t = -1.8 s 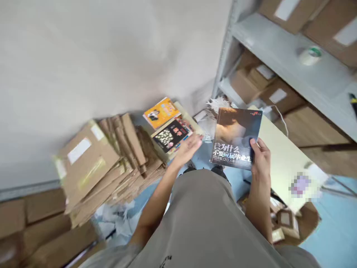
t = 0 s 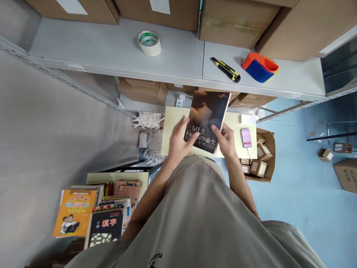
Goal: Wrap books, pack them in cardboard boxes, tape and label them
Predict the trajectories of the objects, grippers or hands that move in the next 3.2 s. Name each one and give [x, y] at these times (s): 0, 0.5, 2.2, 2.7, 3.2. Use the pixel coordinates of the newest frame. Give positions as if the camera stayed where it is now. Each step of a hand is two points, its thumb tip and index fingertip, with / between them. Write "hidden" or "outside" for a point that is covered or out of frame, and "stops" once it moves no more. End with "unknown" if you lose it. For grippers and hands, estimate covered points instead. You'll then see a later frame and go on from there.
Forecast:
dark-covered paperback book: [207, 121] [208, 118] [223, 117] [220, 119] [198, 129]
left hand: [201, 134]/[193, 121] [194, 130]/[190, 128] [222, 132]/[222, 119] [213, 124]/[206, 117] unknown
right hand: [211, 125]/[209, 128] [217, 130]/[215, 127] [221, 123]/[215, 120] [236, 126]/[231, 127] [204, 136]/[202, 135]

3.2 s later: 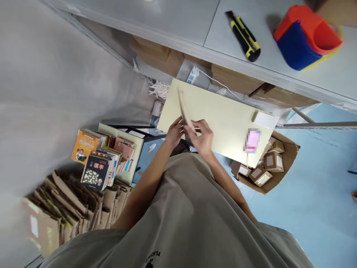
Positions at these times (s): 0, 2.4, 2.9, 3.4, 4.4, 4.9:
dark-covered paperback book: [186, 115] hidden hidden [182, 104] stops
translucent white foam wrapping sheet: hidden [184, 118] [175, 116] [161, 110] [80, 80] [160, 99]

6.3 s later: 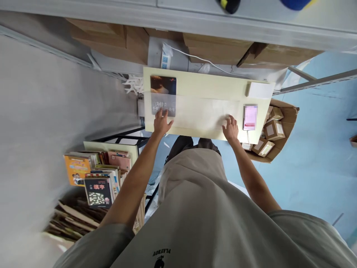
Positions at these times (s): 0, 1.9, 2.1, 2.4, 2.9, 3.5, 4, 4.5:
dark-covered paperback book: [163, 95] [211, 108] [210, 114] [207, 112] [205, 112] [206, 109] [206, 112] [200, 111]
translucent white foam wrapping sheet: [195, 115] [182, 114] [182, 114] [182, 114] [185, 112] [210, 108] [211, 111] [207, 110]
left hand: [173, 121]/[167, 110] [200, 100]/[197, 103] [205, 103]/[200, 106] [200, 107]/[198, 108] [198, 107]/[196, 109] [209, 115]/[196, 109] [202, 113]/[195, 111] [195, 109]/[190, 109]
right hand: [223, 125]/[223, 118] [229, 119]/[220, 123] [217, 123]/[218, 127] [215, 124]/[214, 127] [226, 122]/[224, 124] [208, 123]/[205, 120] [216, 111]/[216, 110] [214, 109]/[212, 110]

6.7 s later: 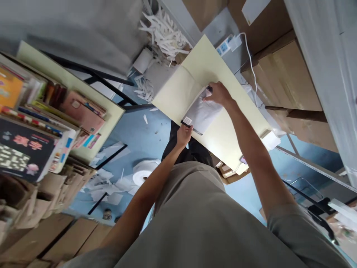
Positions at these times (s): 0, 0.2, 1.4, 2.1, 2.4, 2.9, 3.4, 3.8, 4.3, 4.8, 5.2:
translucent white foam wrapping sheet: [201, 110] [201, 111] [204, 114] [204, 114] [202, 112] [206, 113] [206, 114] stops
yellow and black utility knife: hidden hidden outside [293, 115] [231, 128] [202, 102] [199, 99] [190, 113] [192, 132] [295, 125] outside
left hand: [192, 126]/[191, 128] [192, 129]/[187, 135] [346, 90]/outside [185, 106]/[190, 94] [185, 108]/[194, 98] [187, 101]/[197, 94] [186, 98]/[197, 94] [187, 100]/[197, 95] [186, 102]/[195, 93] [252, 111]/[271, 96] [351, 104]/outside
right hand: [200, 101]/[208, 92] [199, 100]/[206, 91] outside [289, 121]/[285, 106] [226, 132]/[229, 126] [199, 109]/[205, 100] [196, 104]/[203, 97] [188, 123]/[192, 111] [189, 139]/[195, 128] [278, 129]/[291, 125] outside

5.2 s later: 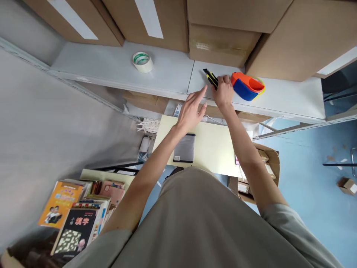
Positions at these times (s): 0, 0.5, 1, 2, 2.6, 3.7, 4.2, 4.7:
dark-covered paperback book: [185, 147] [185, 147] [190, 148] [203, 138] [199, 136] [195, 141] [179, 140] [175, 131]
translucent white foam wrapping sheet: [185, 147] [185, 147] [190, 148] [202, 138] [199, 136] [195, 141] [178, 140] [175, 131]
left hand: [205, 104]/[207, 86] [176, 148]/[175, 145] [184, 154]/[181, 147] [193, 143]/[195, 139] [203, 152]/[204, 137] [197, 148]/[192, 135] [182, 143]/[182, 137] [167, 131]/[169, 129]
right hand: [211, 82]/[215, 81] [198, 126]/[197, 125] [196, 152]/[198, 152] [209, 144]/[208, 141] [197, 140]/[196, 142] [204, 139]/[202, 149] [177, 137]/[177, 139] [174, 142]/[173, 137]

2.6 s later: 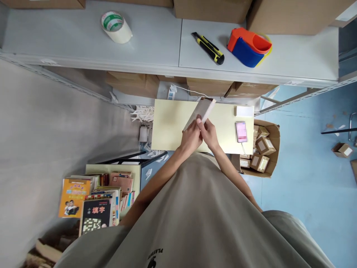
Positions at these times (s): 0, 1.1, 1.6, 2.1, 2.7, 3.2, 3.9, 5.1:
dark-covered paperback book: [199, 115] [196, 122] [179, 123] [174, 115] [173, 114] [173, 108] stops
translucent white foam wrapping sheet: [199, 115] [196, 122] [179, 123] [174, 115] [173, 114] [173, 109] stops
left hand: [204, 132]/[204, 117] [198, 128]/[190, 115] [181, 126]/[180, 119] [163, 115]/[165, 113] [161, 134]/[161, 127] [132, 206]/[128, 199] outside outside
right hand: [197, 119]/[196, 123] [204, 117]/[203, 129] [175, 120]/[175, 122] [172, 127]/[171, 122] [170, 130]/[172, 123] [140, 175]/[137, 169] outside outside

